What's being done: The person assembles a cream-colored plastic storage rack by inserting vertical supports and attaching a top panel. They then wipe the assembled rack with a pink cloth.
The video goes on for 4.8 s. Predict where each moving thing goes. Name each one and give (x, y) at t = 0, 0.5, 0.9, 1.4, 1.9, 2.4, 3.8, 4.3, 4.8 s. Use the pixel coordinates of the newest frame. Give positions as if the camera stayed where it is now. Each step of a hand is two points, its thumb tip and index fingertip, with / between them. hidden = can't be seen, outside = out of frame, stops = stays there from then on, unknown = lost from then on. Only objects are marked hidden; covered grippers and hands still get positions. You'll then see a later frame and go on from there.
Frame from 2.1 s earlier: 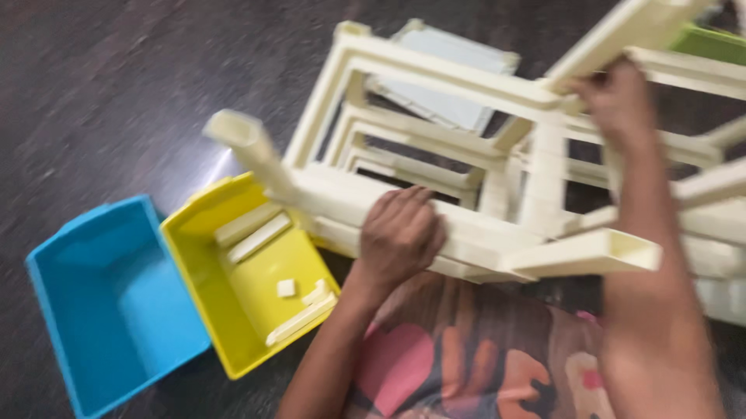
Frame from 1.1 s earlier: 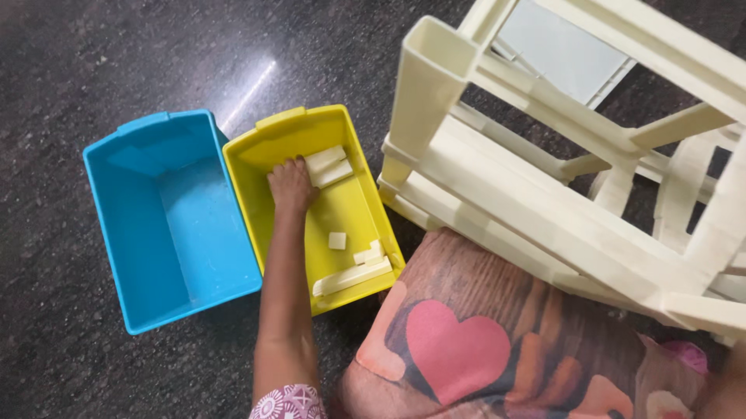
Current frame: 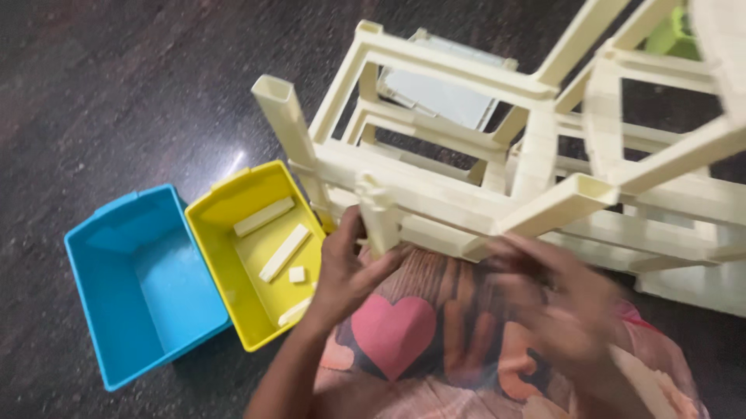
cream plastic rack frame: (431, 157) (431, 157) (431, 157) (431, 157) (431, 157) (436, 146) (361, 138) hidden hidden
white plastic top panel: (445, 81) (445, 81) (445, 81) (445, 81) (445, 81) (445, 81) (445, 81) (465, 113) (474, 71)
cream plastic support post: (377, 215) (446, 66) (430, 9) outside outside outside stops
left hand: (404, 255)/(384, 212) (364, 253)/(347, 228) (369, 275)/(366, 259) (370, 275)/(367, 261) (367, 258)/(357, 231) (421, 208)/(424, 164) (318, 166)/(317, 156) unknown
right hand: (531, 296)/(526, 240) (444, 67)/(480, 23) (386, 12)/(398, 11) (376, 5)/(384, 2) (363, 8)/(372, 13) (380, 129)/(353, 89) (476, 161)/(492, 143) (475, 172)/(476, 161) (482, 112)/(487, 109)

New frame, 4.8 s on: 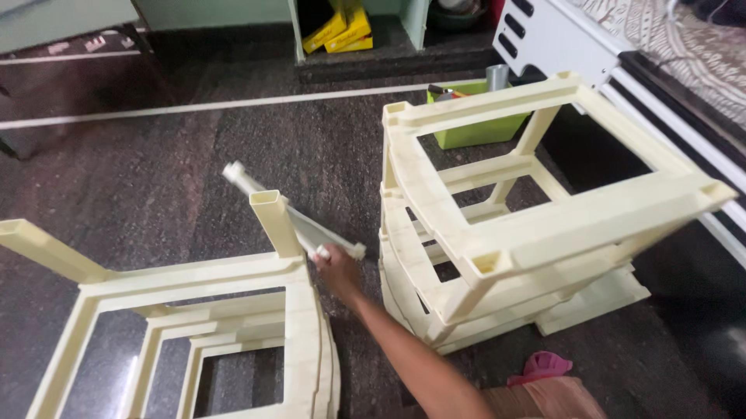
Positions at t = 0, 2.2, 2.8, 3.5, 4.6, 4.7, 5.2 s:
white plastic top panel: (294, 219) (322, 158) (238, 184) (251, 185) (215, 205) (215, 213) (239, 205)
right hand: (317, 256)/(321, 248) (534, 114)/(495, 92) (449, 236)/(387, 231) (409, 254)/(412, 205) (396, 307)/(400, 243) (398, 316)/(398, 251) (428, 275)/(412, 227)

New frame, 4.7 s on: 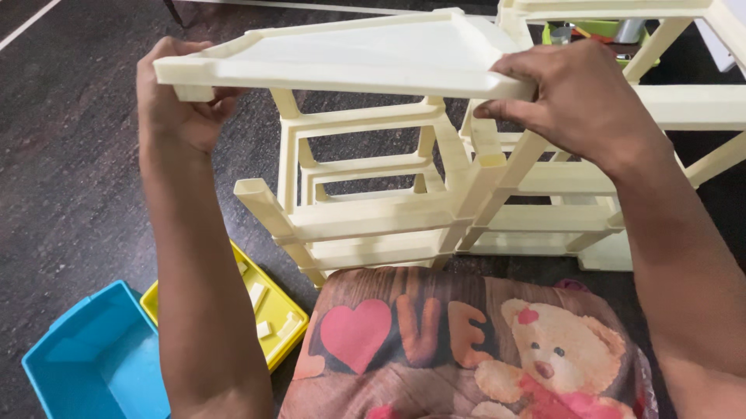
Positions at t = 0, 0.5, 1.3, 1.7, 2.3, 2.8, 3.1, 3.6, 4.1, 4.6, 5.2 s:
cream plastic rack frame: (371, 192) (371, 192) (371, 192) (371, 192) (371, 192) (377, 217) (377, 215) (376, 212) (369, 213) (367, 207) (341, 186)
white plastic top panel: (350, 56) (364, 57) (370, 77) (379, 86) (373, 94) (380, 97) (382, 96) (371, 90) (366, 90) (369, 85) (325, 77)
left hand: (190, 50)/(213, 47) (205, 47)/(234, 49) (227, 122)/(246, 97) (239, 154)/(255, 136) (240, 166)/(251, 160) (286, 201)/(255, 162) (281, 200)/(254, 162) (266, 188)/(237, 150) (261, 189)/(233, 152) (253, 175)/(222, 133) (317, 142)/(308, 115)
right hand: (484, 116)/(497, 70) (511, 109)/(510, 68) (492, 157)/(500, 119) (486, 161)/(495, 123) (485, 168)/(493, 130) (488, 173)/(497, 123) (497, 172)/(504, 120) (489, 168)/(495, 113) (470, 173)/(475, 125) (452, 183)/(466, 135) (342, 215)/(359, 156)

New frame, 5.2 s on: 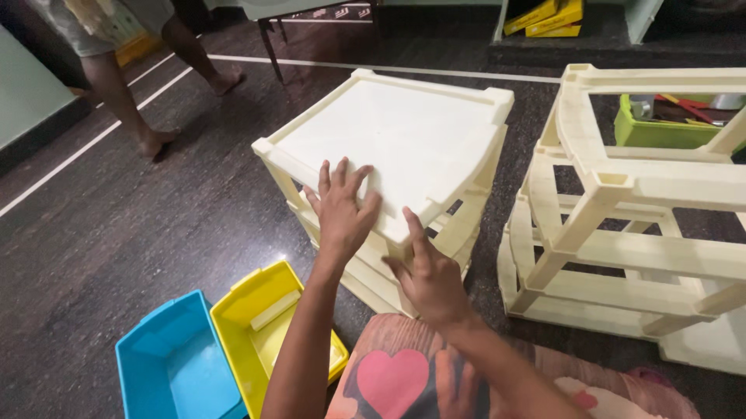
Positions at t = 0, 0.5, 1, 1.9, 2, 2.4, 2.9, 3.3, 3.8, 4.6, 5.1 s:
cream plastic rack frame: (390, 233) (404, 230) (409, 226) (411, 231) (413, 232) (407, 231) (389, 238) (370, 248) (378, 240) (372, 236) (375, 224)
white plastic top panel: (385, 140) (387, 140) (379, 145) (379, 148) (378, 147) (370, 147) (350, 151) (346, 154) (347, 155) (328, 164) (325, 155)
left hand: (374, 193)/(368, 170) (363, 199)/(371, 176) (356, 202)/(364, 177) (354, 202)/(361, 179) (354, 202)/(361, 179) (345, 199)/(355, 180) (282, 176)/(292, 160) (279, 170)/(277, 154) (422, 224)/(401, 193) (272, 226)/(265, 190) (280, 223)/(271, 187)
right hand: (390, 259)/(409, 208) (523, 91)/(507, 92) (488, 108)/(476, 112) (493, 110)/(472, 113) (492, 109)/(473, 119) (490, 110)/(476, 118) (452, 161)/(441, 140) (417, 224)/(430, 165) (406, 225)/(419, 181) (408, 74)/(421, 35) (409, 97)/(425, 78)

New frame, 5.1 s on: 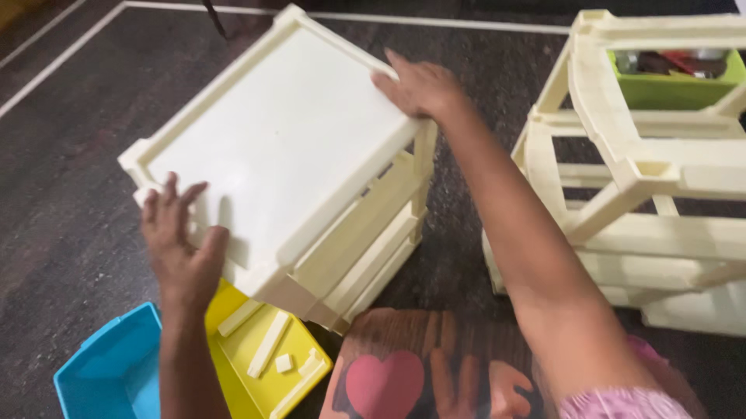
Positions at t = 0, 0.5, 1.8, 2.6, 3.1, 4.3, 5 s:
cream plastic rack frame: (338, 233) (344, 244) (323, 258) (320, 255) (317, 269) (361, 221) (363, 243)
cream plastic rack frame: (635, 180) (635, 180) (635, 180) (635, 180) (635, 180) (667, 197) (579, 187)
white plastic top panel: (274, 145) (308, 145) (306, 153) (302, 149) (308, 160) (367, 128) (361, 166)
left hand: (222, 236)/(206, 192) (197, 177)/(160, 149) (181, 195)/(155, 164) (191, 189)/(161, 158) (184, 182)/(156, 159) (242, 168)/(224, 156) unknown
right hand: (374, 67)/(393, 40) (418, 160)/(443, 110) (429, 71)/(419, 75) (358, 95)/(362, 39) (332, 252)/(333, 190) (558, 218)/(605, 147) (595, 246)/(625, 199)

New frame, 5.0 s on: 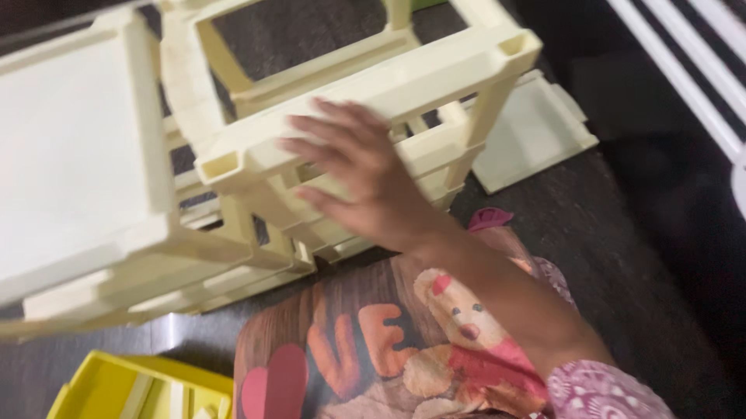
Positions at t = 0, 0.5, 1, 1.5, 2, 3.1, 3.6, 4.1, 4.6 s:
cream plastic rack frame: (132, 274) (140, 289) stops
cream plastic rack frame: (350, 122) (346, 237) stops
white plastic top panel: (13, 211) (25, 243) stops
bunch of cream plastic support posts: (152, 399) (152, 399) (152, 399) (152, 399) outside (153, 411) (152, 406) outside (153, 291)
right hand: (292, 196)/(279, 144) outside/(318, 410) outside (262, 411)/(249, 397) (305, 346)/(298, 337) (265, 340)/(259, 329) (263, 348)/(258, 335) (254, 341)/(256, 324) (231, 330)/(215, 256)

